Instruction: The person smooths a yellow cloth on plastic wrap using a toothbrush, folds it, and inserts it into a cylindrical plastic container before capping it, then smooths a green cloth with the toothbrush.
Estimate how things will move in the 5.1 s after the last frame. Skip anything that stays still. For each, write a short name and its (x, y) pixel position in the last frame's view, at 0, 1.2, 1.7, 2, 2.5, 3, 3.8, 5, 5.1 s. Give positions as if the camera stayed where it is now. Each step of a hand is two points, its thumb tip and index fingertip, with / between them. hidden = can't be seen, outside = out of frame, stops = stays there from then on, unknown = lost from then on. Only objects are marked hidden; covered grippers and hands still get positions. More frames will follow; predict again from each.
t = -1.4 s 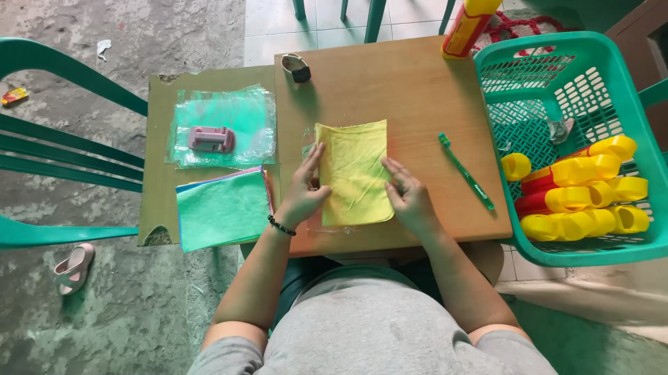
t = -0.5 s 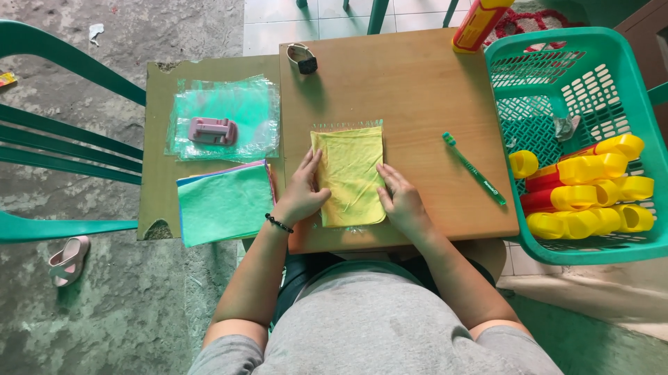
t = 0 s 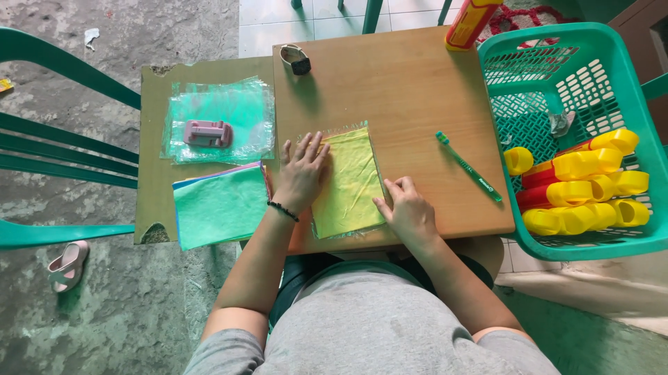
yellow cloth on clear plastic wrap: (345, 183) (358, 176) (379, 177) stops
green toothbrush: (469, 168) (469, 168) (471, 172) (466, 165) (387, 181) (419, 169) (437, 178) (369, 217) (376, 213)
left hand: (327, 169)/(328, 147) (344, 202)/(317, 167) (357, 205)/(335, 165) (359, 212)/(334, 167) (359, 213)/(333, 167) (359, 213)/(332, 167) (361, 216)/(333, 167) stops
right hand: (377, 204)/(386, 185) (400, 187)/(407, 167) (466, 178)/(480, 163) (468, 168)/(469, 166) (388, 183)/(383, 167) (417, 179)/(410, 159) (435, 187)/(429, 165) (368, 225)/(357, 206) (375, 224)/(366, 203)

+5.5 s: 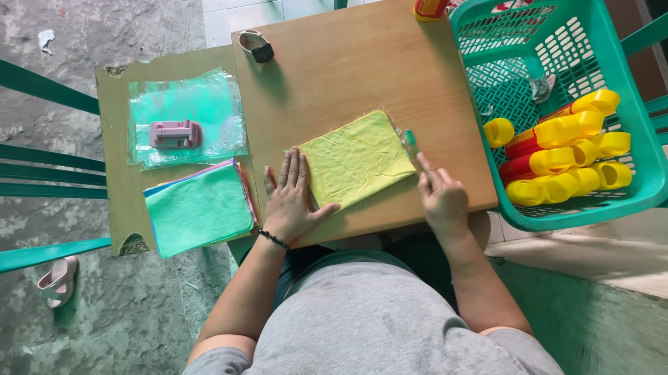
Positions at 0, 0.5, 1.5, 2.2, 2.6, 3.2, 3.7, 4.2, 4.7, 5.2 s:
green toothbrush: (425, 171) (387, 194) (431, 200) (419, 204) (382, 205) (433, 189) (390, 200) (392, 196) (432, 191) (363, 200)
left hand: (341, 209)/(304, 156) (341, 209)/(304, 156) (342, 209)/(305, 155) (342, 210)/(305, 155) (342, 210)/(305, 155) (339, 206)/(305, 156) (325, 194)/(305, 157) (333, 200)/(306, 156) (329, 197)/(305, 157) (323, 195)/(307, 158)
right hand: (425, 180)/(418, 155) (388, 208)/(378, 185) (434, 210)/(425, 186) (417, 216)/(407, 195) (380, 221)/(371, 196) (433, 198)/(424, 174) (390, 209)/(379, 188) (393, 211)/(383, 187) (433, 201)/(424, 178) (365, 209)/(353, 192)

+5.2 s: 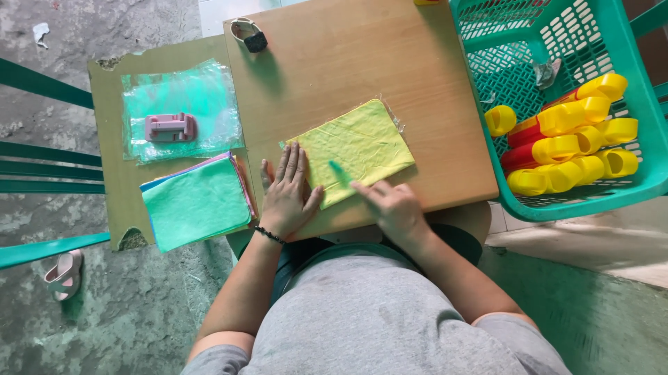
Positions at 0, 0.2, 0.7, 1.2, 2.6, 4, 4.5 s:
green toothbrush: (362, 193) (418, 170) (350, 191) (415, 157) (342, 170) (412, 147) (355, 181)
right hand: (364, 202)/(352, 185) (418, 184)/(409, 161) (353, 202)/(340, 184) (415, 169)/(408, 150) (346, 186)/(330, 164) (410, 157)/(405, 135) (356, 192)/(344, 173)

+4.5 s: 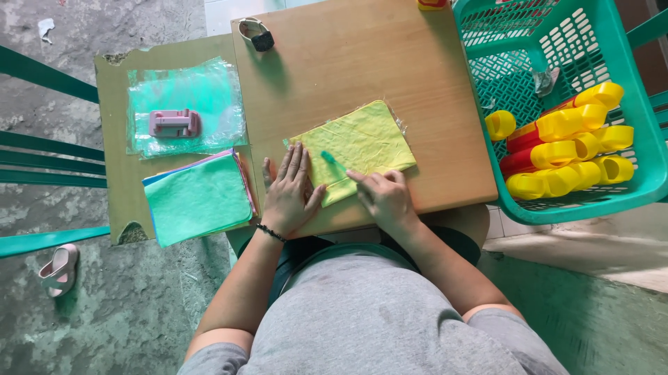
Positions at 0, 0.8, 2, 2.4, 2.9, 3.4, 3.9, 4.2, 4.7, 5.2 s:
green toothbrush: (357, 180) (358, 194) (431, 181) (364, 209) (430, 188) (378, 207) (432, 184) (365, 210) (436, 177) (376, 192)
left hand: (326, 186)/(307, 151) (334, 195)/(308, 152) (336, 201)/(307, 151) (336, 202)/(307, 151) (337, 203)/(307, 152) (337, 203)/(307, 151) (337, 204)/(307, 152) (336, 202)/(307, 151) (336, 203)/(305, 152) (326, 190)/(304, 150)
right hand: (358, 191)/(346, 172) (361, 205)/(349, 185) (428, 191)/(423, 172) (367, 223)/(355, 204) (430, 200)/(423, 179) (380, 220)/(369, 200) (428, 199)/(422, 176) (368, 225)/(355, 207) (439, 193)/(431, 172) (380, 207)/(369, 188)

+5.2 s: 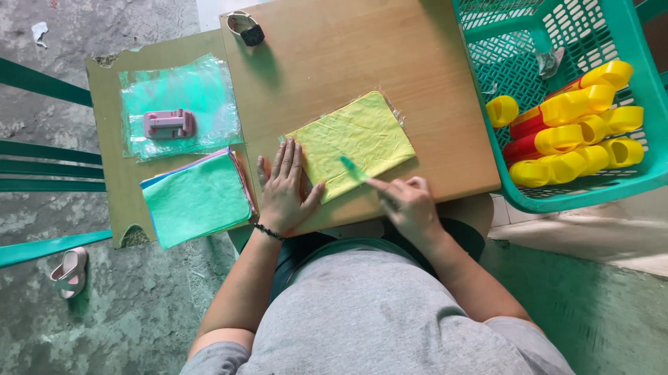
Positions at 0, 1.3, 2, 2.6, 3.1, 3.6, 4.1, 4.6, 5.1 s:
yellow cloth on clear plastic wrap: (352, 146) (352, 146) (352, 146) (352, 146) (349, 144) (351, 141) (341, 144) (332, 145) (331, 144)
green toothbrush: (375, 186) (417, 163) (429, 147) (439, 132) stops
left hand: (324, 185)/(300, 146) (322, 185)/(301, 146) (323, 186)/(303, 146) (312, 173)/(282, 152) (308, 176)/(297, 148) (300, 166)/(295, 135) (312, 98)/(320, 68) (345, 199)/(338, 183) (338, 190)/(334, 186)
right hand: (380, 201)/(368, 182) (416, 172)/(407, 150) (428, 155)/(425, 130) (418, 142)/(420, 128) (389, 130)/(397, 109) (397, 139)/(404, 110) (360, 219)/(347, 208) (376, 186)/(374, 184) (361, 198)/(365, 186)

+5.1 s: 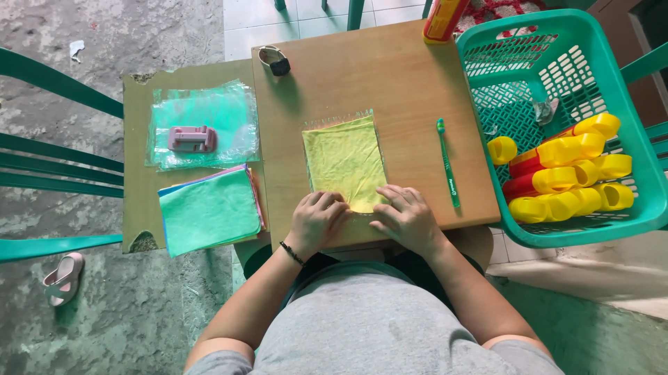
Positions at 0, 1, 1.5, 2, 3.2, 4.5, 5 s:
yellow cloth on clear plastic wrap: (344, 168) (356, 166) (354, 166) (356, 166) (355, 154) (356, 169) (361, 170)
left hand: (349, 211)/(345, 206) (330, 190)/(324, 190) (329, 189)/(322, 187) (330, 191)/(335, 192) (330, 168)/(322, 155) (333, 177)/(336, 160) (344, 179)/(350, 161)
right hand: (369, 219)/(373, 209) (385, 194)/(390, 196) (385, 190)/(393, 193) (395, 193)/(387, 187) (387, 172)/(389, 171) (378, 178)/(374, 167) (368, 187)/(380, 161)

